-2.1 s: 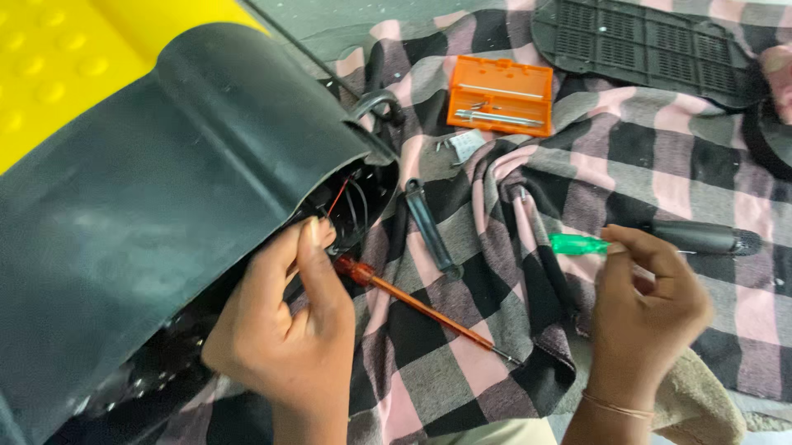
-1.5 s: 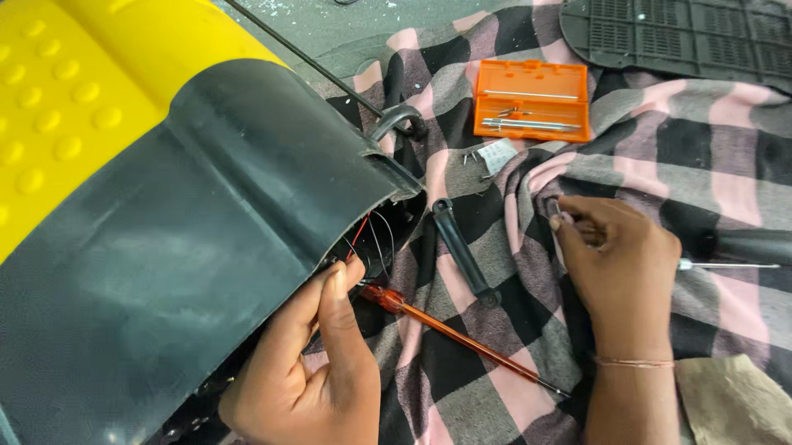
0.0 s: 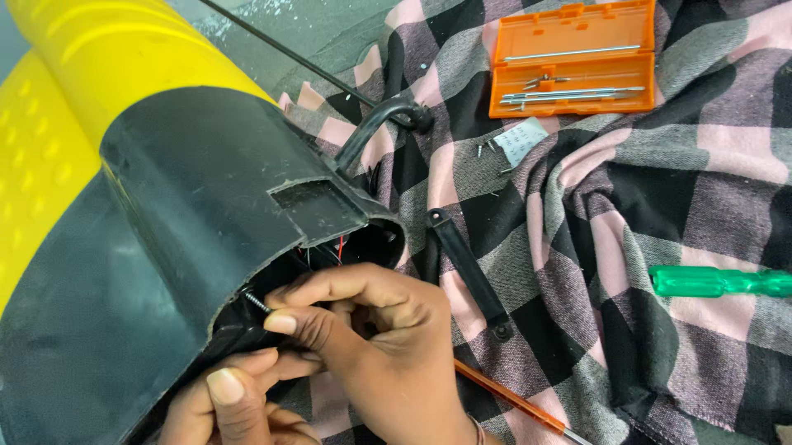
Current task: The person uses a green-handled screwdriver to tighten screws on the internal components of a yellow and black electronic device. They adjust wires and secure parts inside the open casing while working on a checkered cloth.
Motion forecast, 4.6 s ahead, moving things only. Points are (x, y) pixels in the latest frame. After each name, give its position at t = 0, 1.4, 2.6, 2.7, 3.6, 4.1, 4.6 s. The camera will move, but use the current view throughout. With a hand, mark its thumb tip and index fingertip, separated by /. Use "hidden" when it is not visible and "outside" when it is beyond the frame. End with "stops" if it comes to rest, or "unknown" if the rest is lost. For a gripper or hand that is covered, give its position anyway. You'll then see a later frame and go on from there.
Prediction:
small silver screw: (257, 302) (248, 304) hidden hidden (233, 321) (247, 318) (259, 314)
black plastic retaining bracket: (235, 329) (218, 318) (218, 360) (218, 358) (176, 391) (168, 411) (188, 383)
left hand: (224, 381)/(260, 354) (212, 344)/(266, 344) (230, 381)/(279, 388) (232, 380)/(278, 388) (261, 390)/(286, 408) (277, 413)/(304, 426) outside
right hand: (292, 316)/(291, 305) (277, 316)/(285, 299) (303, 325)/(319, 318) (391, 338)/(397, 326) (247, 334)/(229, 297) (301, 335)/(233, 323) (306, 310)/(248, 310)

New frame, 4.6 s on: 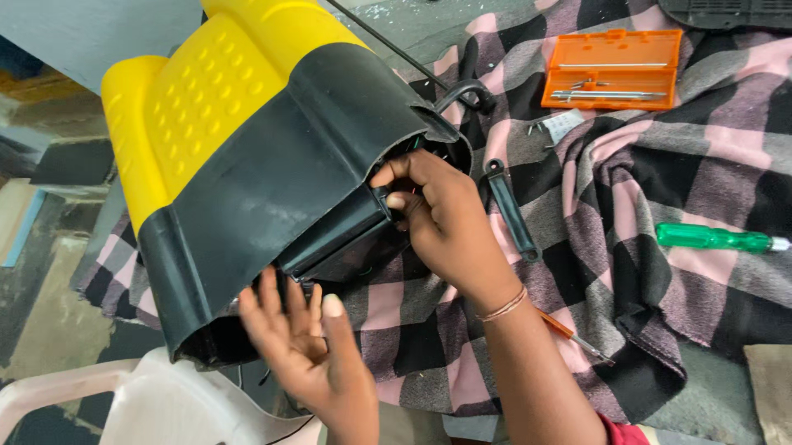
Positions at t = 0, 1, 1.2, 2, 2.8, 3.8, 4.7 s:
small silver screw: (382, 194) hidden hidden (399, 186) (380, 186) (373, 185) (364, 182)
black plastic retaining bracket: (334, 230) (325, 226) (327, 224) (310, 231) (303, 234) (308, 237) (313, 227)
left hand: (329, 303)/(244, 291) (312, 261)/(283, 249) (315, 251)/(297, 251) (278, 274)/(268, 289) (277, 273)/(239, 281) (318, 261)/(277, 278) (324, 225)/(283, 255)
right hand: (409, 199)/(380, 186) (380, 181)/(382, 173) (381, 175)/(383, 166) (413, 190)/(399, 165) (389, 194)/(377, 178) (386, 192)/(376, 172) (380, 188)/(374, 185)

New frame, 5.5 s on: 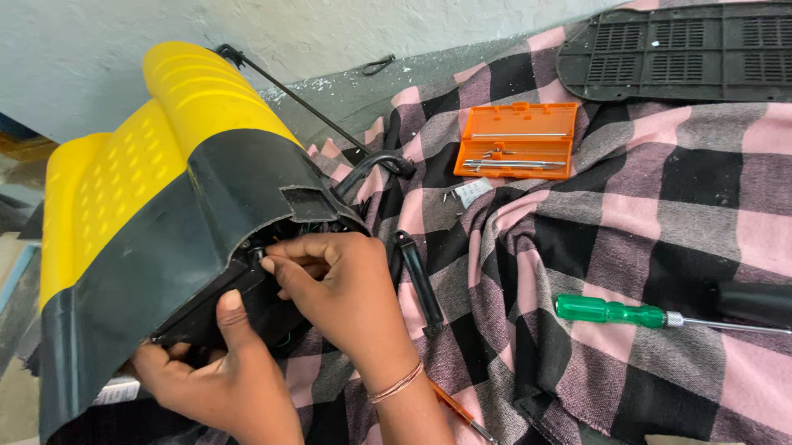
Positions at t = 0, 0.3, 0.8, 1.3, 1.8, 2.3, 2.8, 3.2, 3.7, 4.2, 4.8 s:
green-handled screwdriver: (645, 316) (645, 316) (645, 316) (645, 316) (645, 316) (645, 316) (645, 316) (645, 316) (645, 316) (609, 296) (566, 346)
small silver screw: (260, 253) (262, 251) (266, 253) hidden hidden hidden hidden hidden (271, 267) stops
black plastic retaining bracket: (205, 298) (209, 298) (215, 301) (221, 300) (211, 307) (209, 306) (214, 309) (216, 308) (220, 318) (236, 321) (210, 315)
black cylindrical handle grip: (755, 302) (755, 302) (755, 302) (755, 302) (755, 302) (755, 302) (755, 302) (755, 302) (755, 302) (755, 302) outside
left hand: (236, 302)/(191, 327) (238, 297)/(180, 311) (252, 288)/(161, 310) (254, 285)/(178, 311) (239, 288)/(139, 306) (226, 287)/(145, 305) (238, 281)/(148, 295) (236, 283)/(150, 292) (248, 286)/(150, 307) (268, 289)/(169, 335) (247, 285)/(140, 317)
right hand: (275, 262)/(271, 248) (275, 263)/(280, 259) (276, 258)/(290, 256) (280, 253)/(284, 259) (268, 265)/(274, 262) (262, 259)/(273, 261) (274, 263)/(281, 266) (277, 259)/(279, 262) (286, 261)/(294, 261) (568, 283)/(632, 260) (541, 322)/(556, 340)

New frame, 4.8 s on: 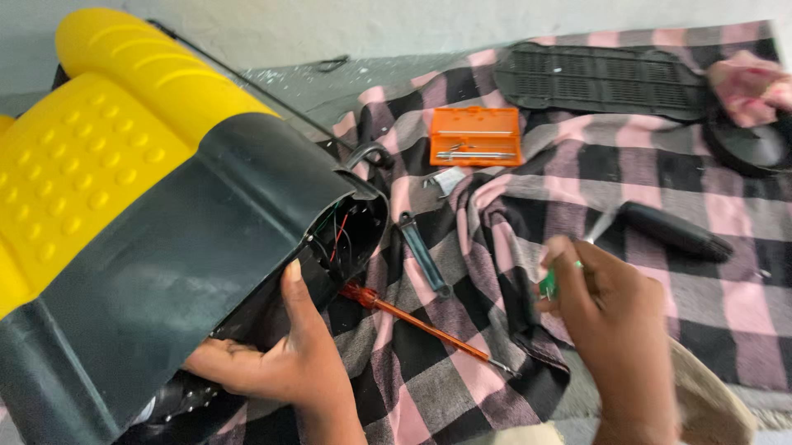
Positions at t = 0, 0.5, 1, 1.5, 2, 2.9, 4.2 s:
green-handled screwdriver: (567, 265) (465, 304) (452, 289) (442, 286) (438, 290) (413, 325) (392, 331)
small silver screw: (329, 238) (329, 238) (329, 238) (331, 240) (330, 243) (310, 242) (287, 229)
black plastic retaining bracket: (260, 294) (278, 287) (275, 285) (275, 284) (273, 285) (279, 285) (292, 272)
left hand: (296, 260)/(167, 307) (303, 265)/(189, 297) (307, 267)/(187, 293) (304, 263)/(189, 297) (303, 265)/(190, 300) (311, 265)/(188, 306) (319, 255)/(221, 282)
right hand: (557, 249)/(551, 266) (502, 321)/(489, 300) (481, 305)/(470, 286) (470, 302)/(460, 286) (452, 316)/(465, 291) (400, 345)/(429, 308) (392, 336)/(378, 306)

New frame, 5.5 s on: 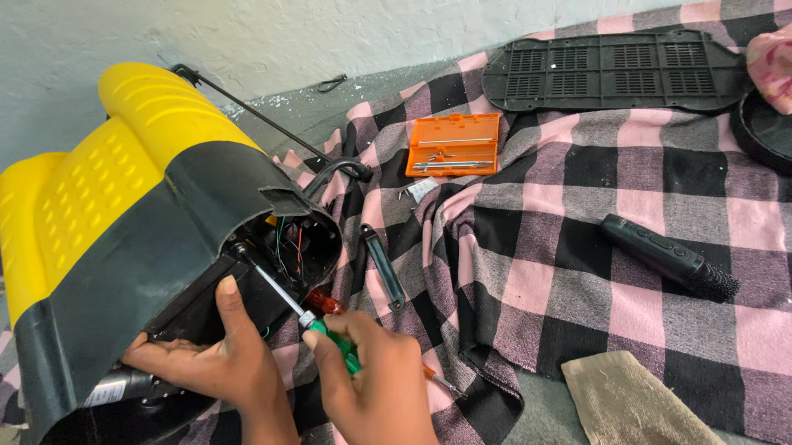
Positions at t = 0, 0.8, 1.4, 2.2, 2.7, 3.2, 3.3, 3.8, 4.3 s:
green-handled screwdriver: (318, 330) (322, 321) (319, 328) (243, 384) (226, 386) (198, 402) (199, 390) (273, 374) (303, 349)
small silver screw: (240, 248) (240, 249) (239, 246) hidden hidden (124, 311) (117, 317) (187, 296) (194, 293)
black plastic retaining bracket: (192, 294) (195, 295) (198, 294) (171, 326) (167, 333) (167, 320) (166, 322) (183, 322) (176, 313)
left hand: (225, 282)/(135, 304) (232, 286)/(148, 327) (311, 355)/(277, 316) (179, 329)/(228, 315) (184, 323)/(231, 311) (173, 326)/(221, 319) (173, 326)/(220, 320) (196, 323)/(248, 313) (300, 321)/(326, 315)
right hand: (315, 335)/(327, 325) (320, 338)/(331, 287) (344, 307)/(313, 303) (245, 402)/(240, 349) (234, 402)/(221, 379) (211, 420)/(196, 401) (214, 404)/(202, 379) (273, 391)/(282, 363) (282, 389)/(299, 350)

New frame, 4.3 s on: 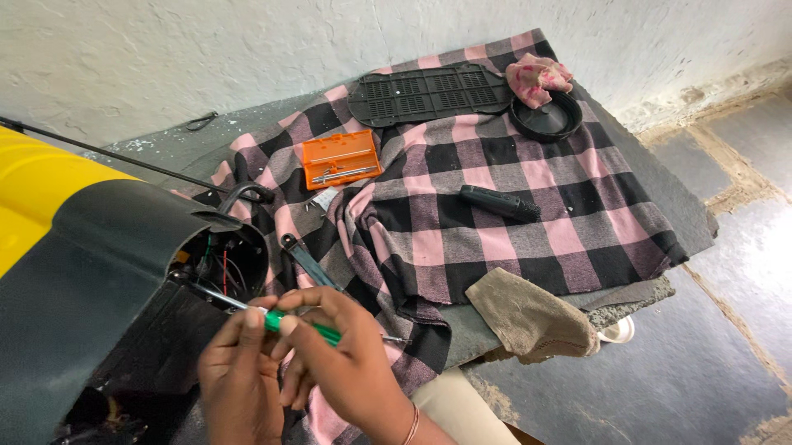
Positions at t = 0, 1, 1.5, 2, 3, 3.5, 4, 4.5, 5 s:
green-handled screwdriver: (271, 320) (277, 306) (257, 307) (266, 306) (264, 308) (270, 313) (267, 311) (268, 311) (275, 308)
small silver screw: (176, 276) (175, 277) (152, 272) (160, 280) (164, 280) (161, 273) (165, 273) (158, 270) (176, 264)
left hand: (251, 312)/(271, 304) (284, 317)/(292, 286) (265, 313)/(284, 310) (287, 322)/(283, 285) (282, 315)/(287, 291) (294, 310)/(284, 305) (271, 319)/(278, 298) (276, 315)/(276, 303) (278, 312)/(294, 287)
right hand: (285, 324)/(278, 308) (327, 324)/(336, 269) (283, 355)/(299, 298) (311, 311)/(308, 297) (315, 297)/(312, 348) (304, 349)/(303, 316) (320, 306)/(281, 314) (312, 353)/(299, 307) (320, 319)/(308, 331)

